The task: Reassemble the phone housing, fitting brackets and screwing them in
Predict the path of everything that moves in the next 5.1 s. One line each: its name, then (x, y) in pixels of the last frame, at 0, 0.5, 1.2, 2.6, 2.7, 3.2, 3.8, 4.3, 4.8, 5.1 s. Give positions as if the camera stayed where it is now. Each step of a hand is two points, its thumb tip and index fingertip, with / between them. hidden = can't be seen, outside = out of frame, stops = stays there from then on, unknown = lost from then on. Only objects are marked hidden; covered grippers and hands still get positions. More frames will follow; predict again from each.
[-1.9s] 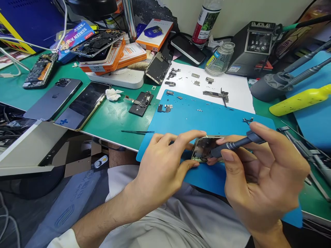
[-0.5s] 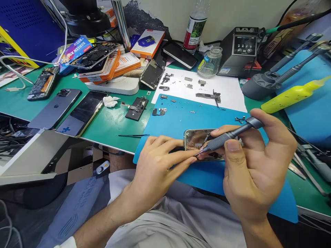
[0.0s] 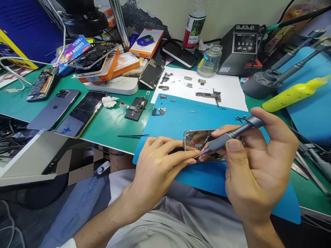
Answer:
gray precision screwdriver: (230, 136) (232, 136) (229, 136) (218, 141) (218, 141) (220, 142) (227, 142) (221, 145) (216, 144) (208, 142)
left hand: (193, 158)/(199, 153) (195, 156)/(200, 153) (194, 156)/(198, 153) (193, 159)/(191, 132) (192, 159)/(191, 132) (193, 160)/(191, 133) (193, 160)/(192, 134) stops
right hand: (228, 140)/(257, 110) (228, 138)/(260, 108) (225, 138)/(254, 107) (207, 147)/(236, 113) (208, 146)/(240, 113) (211, 147)/(243, 115) (217, 147)/(261, 116) (206, 150)/(239, 120) (199, 150)/(228, 121) (209, 143)/(220, 119)

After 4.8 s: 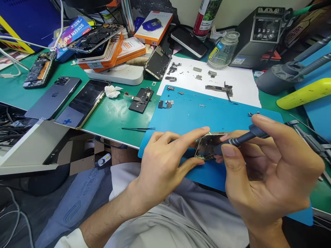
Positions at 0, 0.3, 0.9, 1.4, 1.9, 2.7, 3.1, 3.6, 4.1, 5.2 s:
gray precision screwdriver: (238, 141) (230, 138) (225, 139) (224, 133) (229, 134) (231, 139) (225, 135) (228, 140) (219, 132) (222, 133)
open light green phone housing: (222, 147) (230, 148) (232, 147) (231, 146) (233, 147) (237, 148) (234, 146) (235, 147) (228, 144) (230, 146)
left hand: (203, 156)/(205, 129) (203, 156)/(207, 131) (203, 155)/(206, 129) (203, 156)/(204, 128) (202, 154)/(206, 129) (203, 156)/(207, 129) (202, 155)/(205, 127) (203, 156)/(205, 128) (202, 154)/(201, 123) (202, 154)/(200, 123)
right hand: (214, 146)/(261, 115) (227, 140)/(255, 111) (224, 132)/(247, 111) (224, 129)/(244, 111) (220, 131)/(236, 114) (221, 140)/(241, 111) (217, 133)/(236, 104) (226, 131)/(244, 108) (221, 126)/(229, 102) (223, 132)/(232, 103)

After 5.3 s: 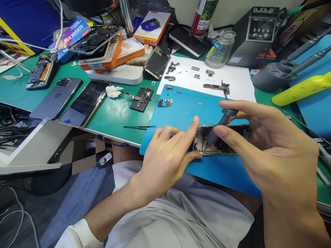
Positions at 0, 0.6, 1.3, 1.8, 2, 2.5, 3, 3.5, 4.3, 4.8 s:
gray precision screwdriver: (218, 129) (218, 127) (236, 126) (230, 129) (228, 128) (217, 128) (215, 130) (240, 130) (220, 130) (217, 130)
right hand: (221, 127)/(228, 102) (221, 125)/(226, 101) (228, 124)/(251, 93) (219, 132)/(246, 101) (219, 131)/(243, 100) (218, 129)/(226, 100) (213, 117)/(216, 105) (231, 123)/(260, 93) (218, 127)/(230, 99) (218, 124)/(221, 103)

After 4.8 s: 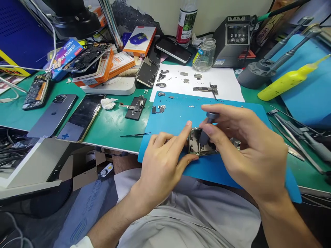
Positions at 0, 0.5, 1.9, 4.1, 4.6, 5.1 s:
gray precision screwdriver: (206, 132) (213, 130) (218, 120) (294, 139) (294, 135) (306, 135)
open light green phone housing: (213, 141) (211, 142) (214, 137) (217, 139) (217, 139) (222, 132)
right hand: (206, 125)/(205, 106) (215, 123)/(216, 105) (207, 117)/(207, 106) (296, 122)/(307, 105) (293, 122)/(321, 99) (287, 128)/outside

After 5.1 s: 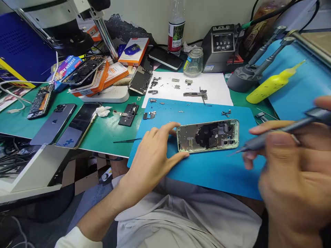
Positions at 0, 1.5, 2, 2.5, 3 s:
gray precision screwdriver: (269, 138) (186, 130) (185, 131) (186, 133) (187, 130)
open light green phone housing: (208, 136) (205, 141) stops
left hand: (184, 151)/(178, 125) (178, 148)/(182, 130) stops
right hand: (254, 132)/(306, 95) (183, 134)/(177, 111) (190, 131)/(179, 109) (185, 127)/(183, 111) (187, 127)/(186, 108)

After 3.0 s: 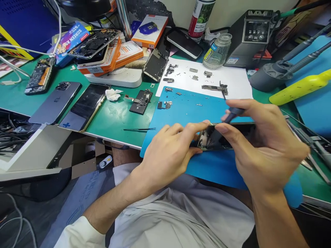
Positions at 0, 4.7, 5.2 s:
gray precision screwdriver: (223, 125) outside outside
open light green phone housing: (227, 138) (220, 141) (220, 141)
tiny silver metal bracket: (199, 105) (199, 105) (202, 115)
left hand: (197, 146)/(208, 124) (200, 123)/(194, 112) (200, 103)/(197, 109)
right hand: (219, 122)/(233, 98) (330, 162)/(330, 146) (274, 122)/(264, 111)

